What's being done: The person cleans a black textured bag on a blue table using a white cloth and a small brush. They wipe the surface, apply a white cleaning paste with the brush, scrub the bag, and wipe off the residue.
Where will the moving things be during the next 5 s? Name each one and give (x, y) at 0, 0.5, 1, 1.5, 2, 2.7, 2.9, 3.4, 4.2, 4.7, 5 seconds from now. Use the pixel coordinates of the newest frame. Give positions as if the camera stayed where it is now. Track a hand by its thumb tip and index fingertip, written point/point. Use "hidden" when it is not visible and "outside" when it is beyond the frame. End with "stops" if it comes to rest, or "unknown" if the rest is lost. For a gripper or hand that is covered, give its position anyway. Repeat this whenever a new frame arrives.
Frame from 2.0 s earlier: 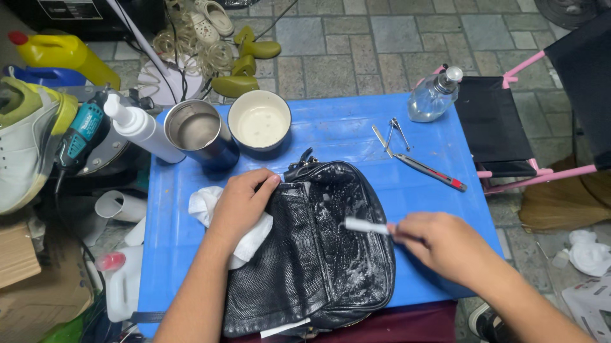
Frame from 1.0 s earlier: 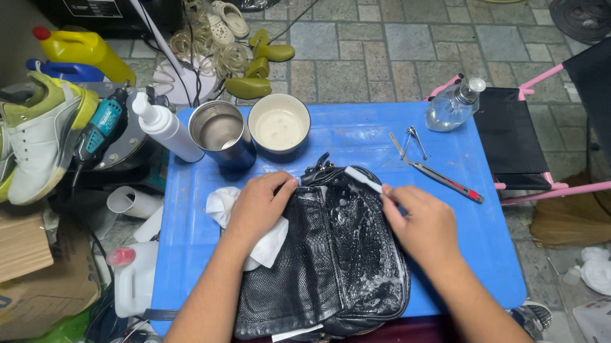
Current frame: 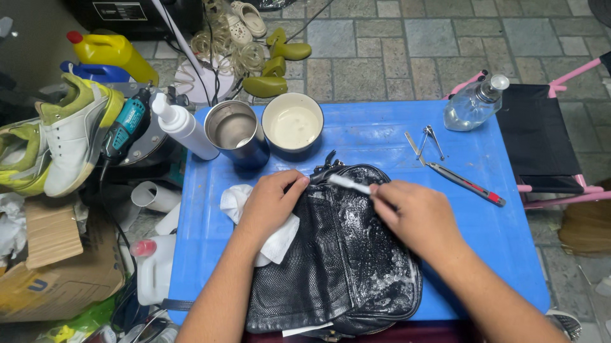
white toothbrush: (364, 190) (405, 195) (402, 198) (415, 308) (409, 277) (421, 247) (379, 168) (312, 124) (400, 222) (408, 262) (394, 300)
right hand: (376, 198)/(380, 193) (422, 213)/(422, 207) (420, 219)/(417, 210) (442, 321)/(436, 309) (421, 286)/(410, 274) (434, 259)/(427, 251) (405, 185)/(405, 179) (330, 128)/(329, 125) (410, 252)/(408, 241) (415, 267)/(409, 258) (410, 305)/(407, 294)

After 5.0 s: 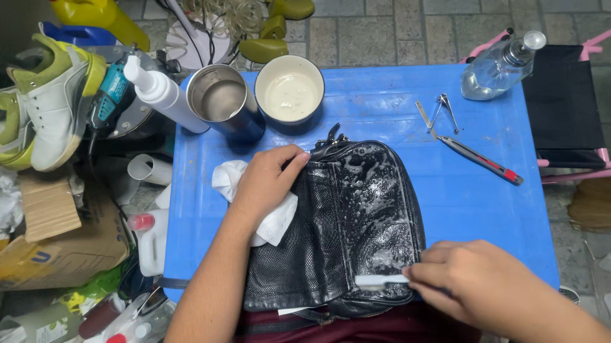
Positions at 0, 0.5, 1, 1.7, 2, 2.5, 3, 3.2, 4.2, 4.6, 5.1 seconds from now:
white toothbrush: (396, 279) (391, 288) (429, 248) (440, 281) (423, 229) (396, 154) (422, 199) (427, 199) (389, 239) (420, 210) (362, 173)
right hand: (413, 285)/(410, 273) (416, 306)/(407, 290) (461, 273)/(457, 258) (463, 307)/(456, 292) (446, 250)/(434, 234) (414, 171)/(412, 162) (442, 215)/(436, 201) (447, 216)/(440, 202) (405, 238)/(395, 222) (422, 219)/(408, 206) (390, 184)/(382, 169)

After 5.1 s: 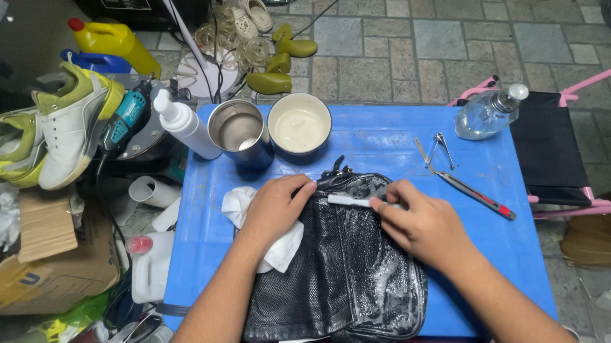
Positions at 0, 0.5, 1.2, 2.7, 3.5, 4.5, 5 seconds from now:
white toothbrush: (366, 203) (407, 185) (391, 224) (423, 289) (415, 219) (445, 183) (450, 190)
white cloth: (277, 240) (277, 240) (277, 240) (277, 240) (266, 238) (392, 189) (393, 194)
left hand: (314, 185)/(311, 187) (314, 185)/(311, 186) (318, 184)/(315, 185) (313, 183)/(310, 178) (292, 259)/(274, 227) (384, 195)/(411, 165) (383, 212)/(403, 181)
right hand: (392, 214)/(385, 200) (420, 206)/(415, 192) (410, 243)/(401, 222) (446, 290)/(432, 277) (417, 236)/(409, 219) (454, 204)/(452, 192) (424, 222)/(434, 213)

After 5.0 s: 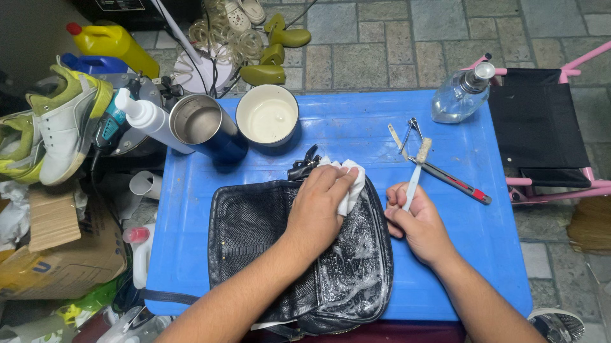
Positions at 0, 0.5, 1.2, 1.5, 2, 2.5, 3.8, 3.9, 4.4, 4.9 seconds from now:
white cloth: (348, 184) (356, 201) (369, 286) (369, 293) (336, 303) (304, 215) (377, 285) (382, 255) (328, 301) (380, 311)
left hand: (340, 202)/(356, 170) (352, 216)/(364, 197) (364, 288)/(376, 282) (366, 296)/(385, 288) (338, 329)/(329, 318) (298, 236)/(290, 184) (365, 287)/(372, 269) (367, 252)/(374, 239) (309, 308)/(323, 277) (371, 300)/(390, 294)
right hand: (390, 210)/(399, 202) (385, 213)/(394, 203) (394, 215)/(397, 203) (395, 219)/(395, 206) (395, 220)/(394, 208) (395, 222)/(397, 210) (408, 199)/(385, 201) (412, 195)/(391, 204) (399, 198)/(379, 200) (407, 195)/(389, 202)

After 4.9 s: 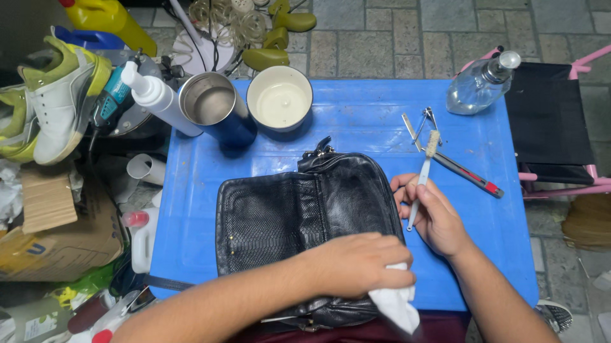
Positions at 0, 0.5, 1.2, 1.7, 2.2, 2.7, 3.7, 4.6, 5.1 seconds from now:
white toothbrush: (424, 175) (430, 172) (410, 173) stops
white cloth: (395, 299) (341, 273) (341, 211) (347, 258) (327, 292) (361, 297) (348, 284) (351, 290) (333, 171)
left hand: (387, 287)/(406, 282) (322, 264)/(334, 251) (334, 229)/(326, 188) (301, 316)/(308, 284) (303, 285)/(302, 273) (302, 299)/(305, 281) (302, 305)/(299, 289) (295, 305)/(299, 290) (299, 310)/(300, 289)
right hand: (424, 184)/(404, 192) (425, 184)/(408, 188) (395, 216)/(406, 176) (355, 289)/(340, 251) (331, 317)/(313, 289) (361, 327)/(348, 305) (360, 320)/(340, 300) (353, 327)/(338, 315) (339, 185)/(334, 166)

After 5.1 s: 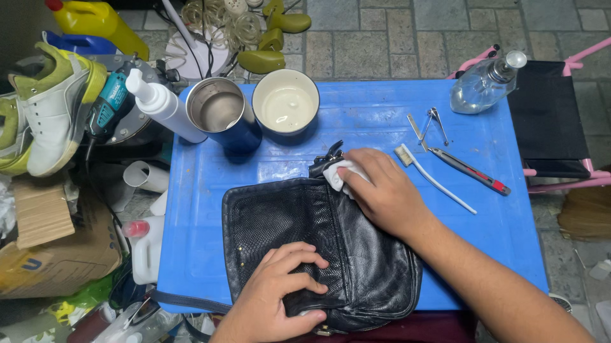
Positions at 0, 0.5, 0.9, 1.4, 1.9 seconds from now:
white cloth: (344, 176) (457, 177) (435, 180) (438, 169) (446, 206)
black textured leather bag: (321, 246) (331, 245) (331, 245) (330, 243) (313, 226)
left hand: (318, 319)/(317, 297) (421, 260)/(387, 186) (424, 213)/(386, 138) (432, 326)/(446, 264) (332, 238)/(352, 210)
right hand: (350, 189)/(346, 170) (454, 169)/(474, 160) (431, 177)/(436, 165) (430, 174)/(441, 165) (457, 216)/(451, 203)

